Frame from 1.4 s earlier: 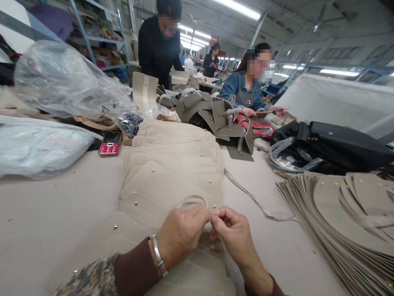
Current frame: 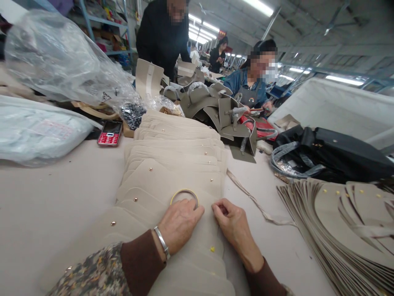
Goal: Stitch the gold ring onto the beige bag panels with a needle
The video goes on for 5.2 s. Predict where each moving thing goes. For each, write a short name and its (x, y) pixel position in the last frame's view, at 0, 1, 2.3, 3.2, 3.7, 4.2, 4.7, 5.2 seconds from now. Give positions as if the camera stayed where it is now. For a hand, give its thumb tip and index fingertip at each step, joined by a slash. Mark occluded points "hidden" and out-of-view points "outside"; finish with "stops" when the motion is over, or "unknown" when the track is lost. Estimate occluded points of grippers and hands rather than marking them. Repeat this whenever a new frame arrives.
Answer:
thin gold-yellow tape ring: (184, 204) (185, 214) (177, 186) (170, 203) (185, 215) (198, 210) (188, 203) (185, 204)
left hand: (192, 215)/(196, 220) (200, 226)/(206, 213) (187, 199)/(188, 202) (179, 215)/(186, 215) (196, 230)/(205, 212) (212, 224)/(211, 232) (199, 218)/(199, 220) (196, 219)/(197, 222)
right hand: (215, 207)/(214, 213) (208, 223)/(202, 229) (214, 203)/(214, 202) (215, 233)/(214, 241) (206, 228)/(200, 233) (219, 213)/(219, 218) (212, 205)/(213, 212) (215, 207)/(215, 209)

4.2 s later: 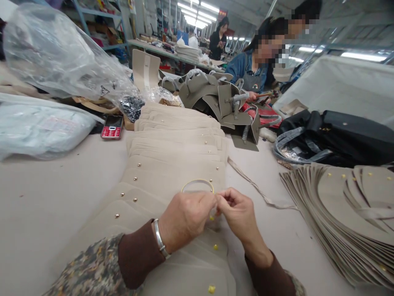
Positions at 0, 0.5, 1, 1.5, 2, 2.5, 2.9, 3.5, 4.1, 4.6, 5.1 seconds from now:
thin gold-yellow tape ring: (197, 193) (189, 189) (186, 190) (185, 189) (185, 193) (192, 201) (195, 192) (184, 189) (184, 194) stops
left hand: (210, 204)/(210, 211) (199, 202)/(199, 204) (197, 203)/(198, 205) (195, 202)/(198, 205) (198, 200)/(208, 187) (206, 213)/(212, 201) (209, 203)/(208, 211) (195, 198)/(196, 203) (191, 208)/(195, 213) (192, 207)/(195, 212) (195, 207)/(196, 211)
right hand: (217, 195)/(218, 200) (212, 189)/(214, 196) (215, 192)/(215, 194) (211, 189)/(212, 197) (212, 197)/(215, 202) (213, 212)/(206, 216) (217, 197)/(216, 203) (217, 195)/(217, 198) (210, 212)/(210, 218) (213, 214)/(212, 219) (210, 208)/(211, 211)

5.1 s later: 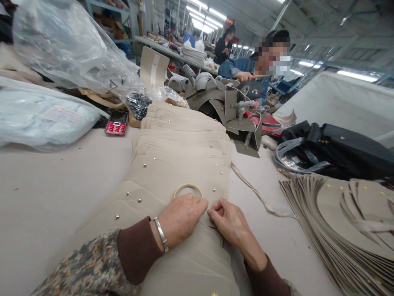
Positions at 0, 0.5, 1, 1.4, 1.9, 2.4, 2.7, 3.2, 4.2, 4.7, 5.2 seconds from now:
thin gold-yellow tape ring: (188, 198) (193, 200) (199, 202) (200, 199) (188, 193) (186, 194) (187, 193) (192, 193) (197, 187) (190, 184) (189, 187)
left hand: (199, 211)/(199, 215) (203, 214)/(213, 207) (208, 216)/(215, 208) (206, 211)/(209, 219) (196, 208)/(200, 211) (194, 206)/(199, 210) (194, 206)/(198, 211) (204, 202)/(210, 194) (210, 197)/(207, 202) (200, 197)/(201, 200) (199, 198)/(200, 201)
right hand: (213, 212)/(213, 215) (222, 207)/(217, 210) (220, 218)/(214, 222) (220, 200)/(220, 205) (215, 196)/(214, 202) (217, 198)/(216, 204) (216, 194)/(217, 203) (220, 198)/(217, 202) (225, 195)/(225, 201) (220, 197)/(220, 204) (221, 198)/(219, 203)

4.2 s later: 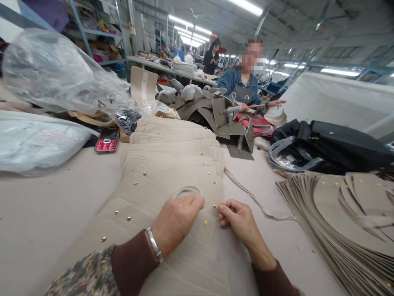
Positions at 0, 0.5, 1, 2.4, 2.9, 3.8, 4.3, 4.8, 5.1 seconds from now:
thin gold-yellow tape ring: (187, 198) (182, 196) (181, 199) (193, 214) (187, 203) (180, 200) (180, 200) (177, 202) (184, 199)
left hand: (201, 208)/(198, 214) (193, 208)/(194, 211) (192, 209)/(193, 213) (203, 225)/(208, 221) (200, 214)/(200, 223) (190, 214)/(193, 216) (190, 213)/(192, 216) (187, 213)/(189, 218) (195, 207)/(201, 204)
right hand: (218, 204)/(219, 210) (214, 206)/(215, 214) (214, 207)/(214, 212) (213, 226)/(208, 232) (208, 207)/(209, 213) (213, 199)/(216, 200) (212, 197)/(215, 204) (210, 207)/(217, 212) (215, 204)/(211, 201)

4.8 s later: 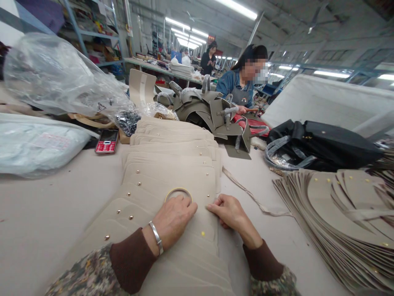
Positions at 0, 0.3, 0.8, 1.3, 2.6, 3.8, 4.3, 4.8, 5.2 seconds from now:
thin gold-yellow tape ring: (179, 201) (185, 197) (188, 204) (183, 188) (178, 191) (188, 201) (186, 198) (182, 194) (182, 193)
left hand: (188, 210)/(190, 215) (196, 204)/(201, 201) (199, 213)/(202, 213) (194, 197)/(194, 202) (187, 200)/(190, 204) (198, 210)/(205, 194) (197, 205)/(197, 212) (191, 204)/(194, 207) (191, 204)/(194, 207)
right hand: (210, 205)/(217, 209) (215, 201)/(211, 199) (211, 214)/(204, 220) (213, 194)/(214, 200) (208, 195)/(211, 199) (207, 210)/(201, 208) (208, 206)/(204, 209) (209, 194)/(210, 198) (207, 194)/(206, 198)

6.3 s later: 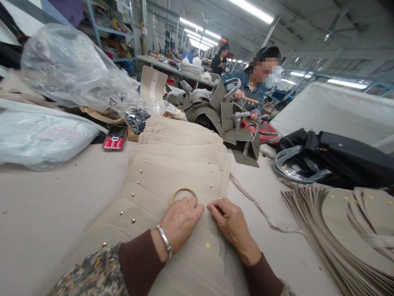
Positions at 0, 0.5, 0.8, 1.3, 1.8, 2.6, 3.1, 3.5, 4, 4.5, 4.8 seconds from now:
thin gold-yellow tape ring: (183, 201) (193, 209) (194, 213) (200, 207) (184, 202) (181, 206) (183, 206) (189, 206) (196, 210) (195, 203) (197, 202)
left hand: (193, 212)/(196, 216) (206, 217)/(213, 200) (206, 224)/(213, 213) (210, 214)/(211, 219) (194, 215)/(196, 220) (190, 221)/(194, 224) (191, 219)/(195, 224) (197, 218)/(199, 223) (211, 226)/(216, 207) (210, 210)/(207, 214) (208, 212)/(206, 220)
right hand: (212, 207)/(210, 212) (220, 218)/(214, 214) (214, 224)/(208, 229) (221, 205)/(221, 212) (216, 210)/(216, 214) (210, 227)/(211, 223) (209, 224)/(207, 231) (209, 228)/(210, 227) (215, 224)/(207, 224) (219, 212)/(213, 214) (218, 201)/(219, 206)

